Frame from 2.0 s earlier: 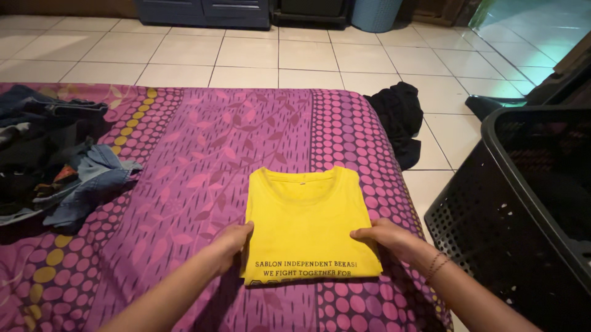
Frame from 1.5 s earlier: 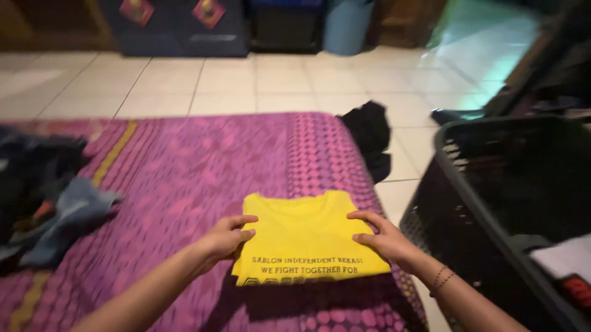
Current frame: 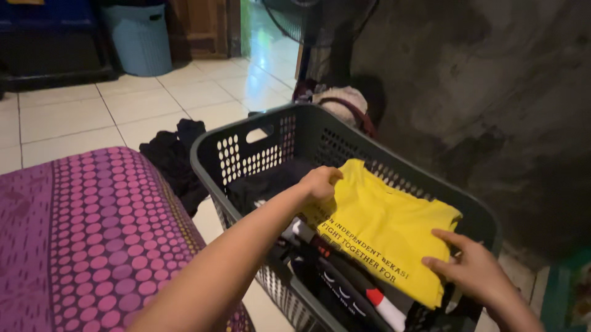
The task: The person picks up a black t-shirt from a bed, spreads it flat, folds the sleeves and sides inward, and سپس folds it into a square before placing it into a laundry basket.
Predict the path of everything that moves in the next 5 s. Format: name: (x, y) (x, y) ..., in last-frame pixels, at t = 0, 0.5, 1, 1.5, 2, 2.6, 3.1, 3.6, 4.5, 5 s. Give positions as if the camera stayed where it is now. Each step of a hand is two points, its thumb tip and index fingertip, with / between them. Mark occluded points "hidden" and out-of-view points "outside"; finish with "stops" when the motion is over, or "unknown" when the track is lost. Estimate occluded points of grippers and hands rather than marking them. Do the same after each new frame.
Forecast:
folded yellow t-shirt: (383, 229) (379, 234) (374, 232) (377, 235) (201, 292) stops
left hand: (330, 192)/(345, 175) (329, 208)/(296, 219) (322, 204)/(311, 217) (309, 214)/(285, 203) (113, 126)/(9, 66) unknown
right hand: (424, 257)/(436, 233) (408, 300)/(422, 294) (403, 307)/(410, 297) (393, 313)/(404, 310) (299, 225)/(305, 164) outside unknown

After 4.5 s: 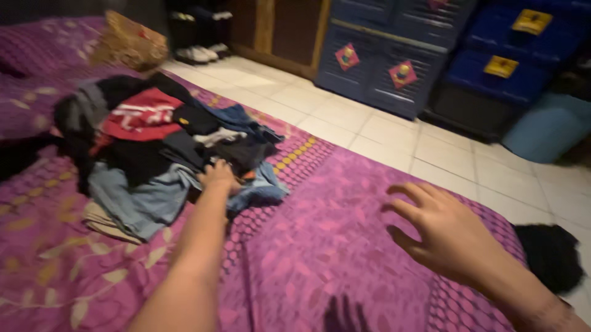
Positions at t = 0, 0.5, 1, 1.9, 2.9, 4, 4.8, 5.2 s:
black t-shirt: (242, 153) (242, 153) (244, 155) (294, 170) outside outside outside outside
left hand: (237, 186)/(226, 163) (243, 188)/(231, 169) (247, 183)/(229, 163) (295, 125)/(291, 136) outside (590, 46)/outside (442, 49)/(450, 26) (378, 20)/(380, 10)
right hand: (386, 235)/(381, 210) (386, 235)/(380, 215) (381, 235)/(374, 211) (413, 224)/(405, 196) outside outside outside outside

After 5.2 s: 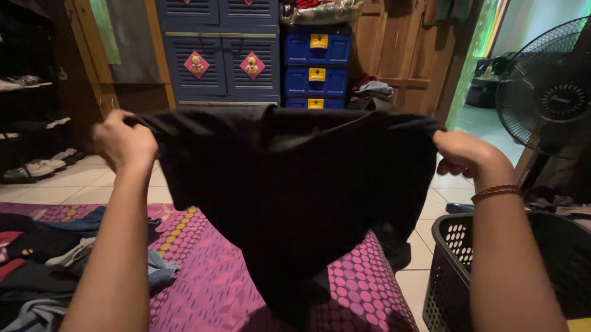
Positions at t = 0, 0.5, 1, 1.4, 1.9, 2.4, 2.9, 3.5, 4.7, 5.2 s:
black t-shirt: (295, 198) (282, 185) (291, 175) (286, 193) (293, 198) (286, 210) (285, 252) (276, 247) (280, 266) (277, 275)
left hand: (138, 130)/(141, 122) (131, 102)/(141, 96) (177, 111)/(147, 66) (202, 103)/(134, 84) (212, 115)/(145, 96) (220, 138)/(187, 114) (195, 240)/(182, 249) (220, 213)/(195, 192) (239, 309)/(232, 320) (226, 299)/(209, 312)
right hand: (439, 131)/(446, 145) (427, 97)/(407, 100) (398, 115)/(440, 55) (385, 130)/(421, 91) (393, 143)/(424, 114) (385, 169)/(405, 139) (385, 232)/(390, 239) (344, 211)/(345, 200) (347, 292)/(358, 284) (353, 292)/(351, 296)

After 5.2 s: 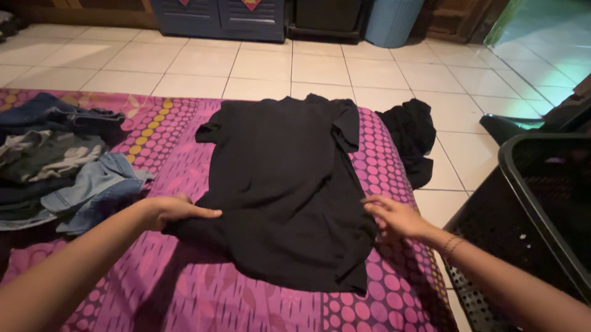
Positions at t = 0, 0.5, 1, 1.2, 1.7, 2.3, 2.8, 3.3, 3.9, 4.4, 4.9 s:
black t-shirt: (280, 184) (280, 185) (287, 192) (289, 192) (290, 199) (291, 208) (290, 211) (288, 208) (288, 195) stops
left hand: (216, 212)/(199, 221) (199, 231)/(198, 232) (180, 257)/(173, 274) (153, 285)/(164, 284) (150, 323)/(144, 318) (168, 290)/(150, 294) (188, 237)/(174, 245) (176, 228)/(169, 234) (219, 139)/(210, 129) (201, 119)/(196, 121) (187, 129)/(166, 130)
right hand: (371, 208)/(367, 210) (382, 258)/(389, 241) (423, 284)/(421, 279) (427, 291)/(418, 297) (428, 309)/(422, 305) (428, 311)/(428, 312) (390, 243)/(407, 247) (387, 219)/(400, 224) (370, 154)/(385, 151) (426, 148)/(425, 144) (423, 148)/(435, 145)

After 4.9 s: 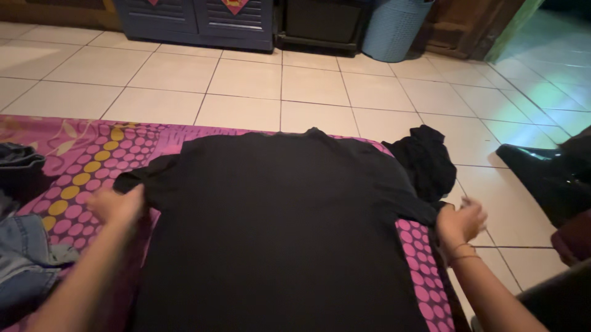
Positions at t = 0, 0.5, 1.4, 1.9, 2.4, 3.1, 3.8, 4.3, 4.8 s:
black t-shirt: (275, 249) (292, 243) (293, 238) (283, 241) (283, 241) (281, 288) (282, 319) (285, 313) (285, 264)
left hand: (136, 188)/(105, 189) (231, 186)/(207, 157) (235, 166)/(210, 141) (204, 219)/(199, 191) (140, 274)/(128, 280) outside outside outside/(77, 314) (142, 205)/(130, 195)
right hand: (451, 208)/(467, 204) (356, 187)/(364, 168) (347, 169)/(353, 153) (375, 212)/(384, 184) (417, 296)/(423, 285) outside outside outside (385, 323)/(386, 304)

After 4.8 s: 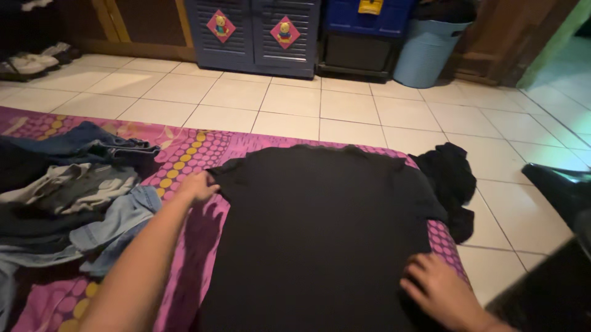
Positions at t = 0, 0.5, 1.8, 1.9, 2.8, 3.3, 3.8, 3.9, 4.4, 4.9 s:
black t-shirt: (323, 247) (324, 237) (326, 235) (325, 234) (330, 237) (330, 232) (336, 231) stops
left hand: (220, 188)/(210, 180) (223, 180)/(229, 171) (204, 187)/(199, 171) (205, 190)/(194, 165) (265, 194)/(278, 150) (250, 188)/(234, 182) (246, 203)/(233, 192) (254, 173)/(241, 164) (264, 176)/(265, 164) (264, 166)/(263, 159)
right hand: (407, 282)/(409, 271) (359, 260)/(356, 243) (355, 220)/(353, 203) (355, 220)/(353, 202) (357, 222)/(354, 203) (344, 212)/(350, 200) (305, 183)/(310, 188) (309, 185)/(312, 188) (303, 189)/(308, 187) (272, 214)/(280, 215)

